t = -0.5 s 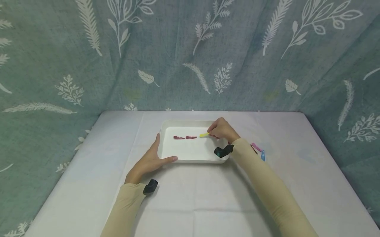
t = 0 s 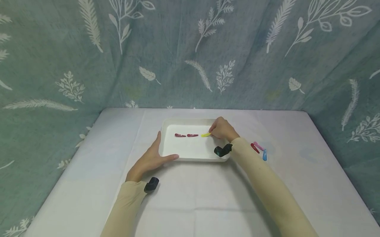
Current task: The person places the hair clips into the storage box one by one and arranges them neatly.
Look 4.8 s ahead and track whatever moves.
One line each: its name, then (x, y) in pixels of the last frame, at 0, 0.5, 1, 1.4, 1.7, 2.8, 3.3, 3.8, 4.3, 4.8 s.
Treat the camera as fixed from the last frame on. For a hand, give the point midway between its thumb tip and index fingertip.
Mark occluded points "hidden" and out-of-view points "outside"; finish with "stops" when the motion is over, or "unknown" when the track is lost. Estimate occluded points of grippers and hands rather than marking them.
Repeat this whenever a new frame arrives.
right hand: (204, 134) (203, 134) (203, 134) (203, 135) (203, 135) (210, 123) (229, 123) (234, 127) (232, 135) (231, 141)

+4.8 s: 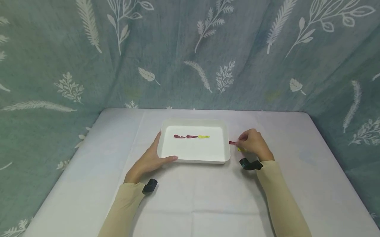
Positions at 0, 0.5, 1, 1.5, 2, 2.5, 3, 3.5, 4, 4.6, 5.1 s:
dark red hair clip: (234, 143) (234, 143) (234, 143) (237, 140) (239, 136) (237, 133) (226, 131) (210, 127) (198, 127) (189, 130) (183, 134)
right hand: (230, 143) (231, 145) (232, 146) (234, 141) (236, 137) (235, 135) (224, 133) (209, 129) (197, 128) (188, 131) (182, 134)

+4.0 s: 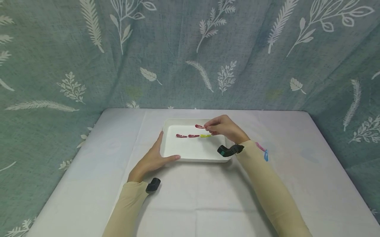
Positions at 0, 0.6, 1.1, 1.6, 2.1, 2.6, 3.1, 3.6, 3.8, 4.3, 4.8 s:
dark red hair clip: (200, 126) (191, 130) (185, 133) (183, 136) (183, 138) stops
right hand: (199, 128) (190, 130) (184, 133) (181, 136) stops

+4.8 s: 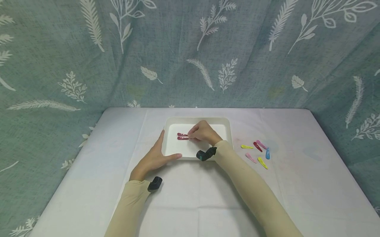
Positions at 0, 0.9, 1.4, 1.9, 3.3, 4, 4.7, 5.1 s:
right hand: (182, 136) (204, 122) (228, 124) (242, 130) (245, 144) stops

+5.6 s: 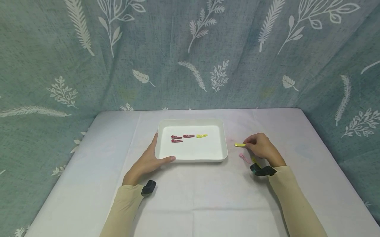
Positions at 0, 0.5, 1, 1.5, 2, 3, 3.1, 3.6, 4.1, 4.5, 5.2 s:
yellow hair clip: (240, 145) (240, 143) (238, 140) (235, 138) (226, 132) (203, 127) (202, 127) (195, 130) (192, 134) (191, 136) (189, 140)
right hand: (237, 145) (237, 142) (235, 140) (233, 138) (223, 132) (201, 127) (200, 127) (193, 129) (189, 133) (188, 135) (187, 139)

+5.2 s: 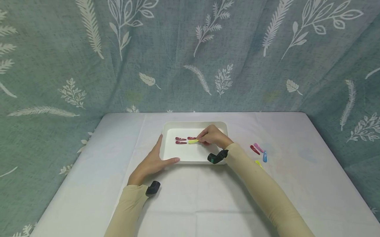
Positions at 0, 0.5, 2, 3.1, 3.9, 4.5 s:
right hand: (191, 141) (191, 141) (192, 140) (212, 128) (241, 131) (250, 136)

